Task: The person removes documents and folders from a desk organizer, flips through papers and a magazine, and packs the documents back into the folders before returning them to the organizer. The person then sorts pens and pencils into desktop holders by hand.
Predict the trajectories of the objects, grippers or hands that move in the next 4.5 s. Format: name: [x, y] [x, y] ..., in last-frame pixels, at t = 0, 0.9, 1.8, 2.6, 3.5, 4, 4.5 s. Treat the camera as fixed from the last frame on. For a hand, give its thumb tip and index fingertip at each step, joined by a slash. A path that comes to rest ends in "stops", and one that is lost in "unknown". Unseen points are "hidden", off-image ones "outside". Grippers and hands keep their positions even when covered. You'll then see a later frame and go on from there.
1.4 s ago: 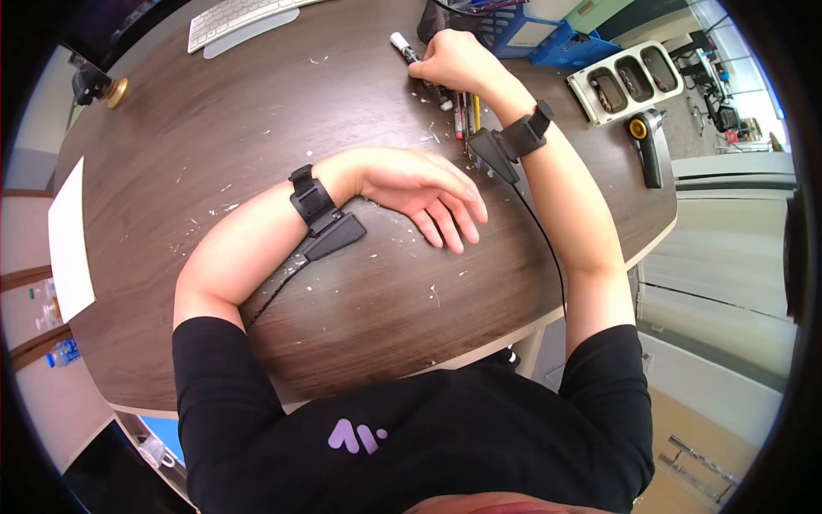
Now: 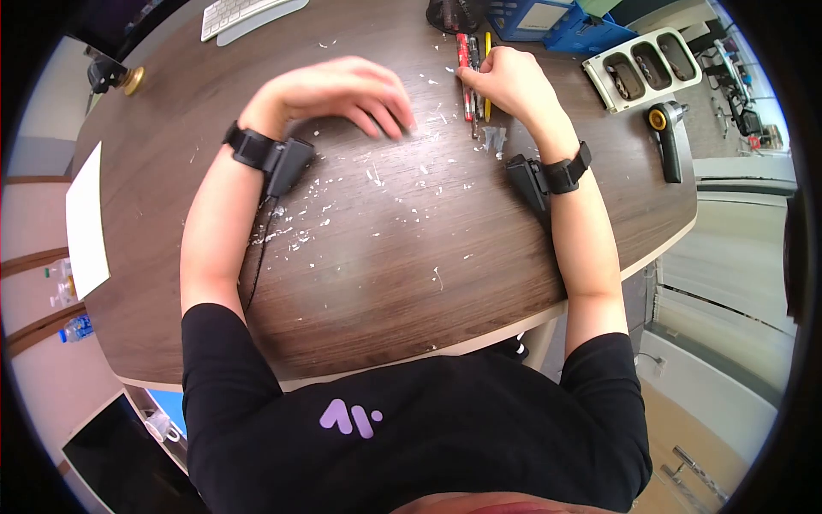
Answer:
red pen: [465, 77] outside outside hidden outside outside hidden
left hand: [401, 89]/[407, 112] [308, 11]/[320, 23] stops
right hand: [469, 74]/[492, 80] outside outside outside [489, 51]/[502, 64] [470, 66]/[486, 77] [471, 60]/[484, 70]

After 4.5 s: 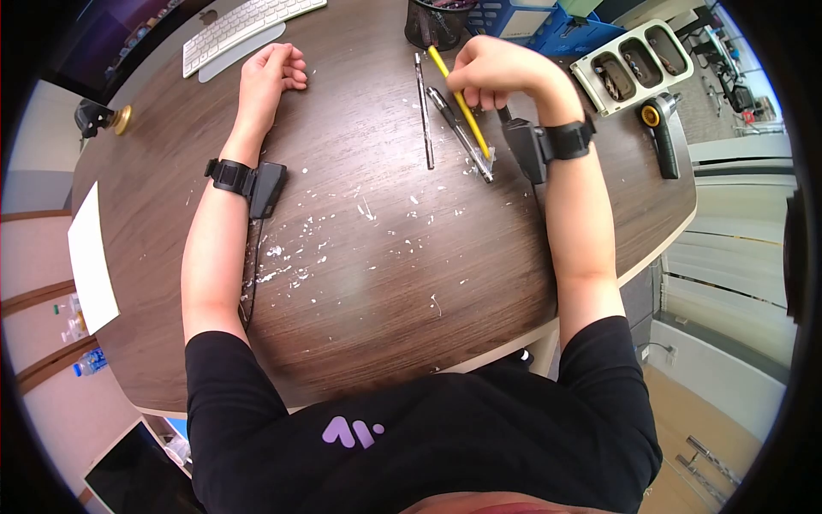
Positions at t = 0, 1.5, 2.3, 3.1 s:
dark patterned pencil: [424, 111] [411, 78] hidden hidden
right hand: [452, 82]/[467, 90] [409, 32]/[418, 43] [463, 3]/[481, 13] outside

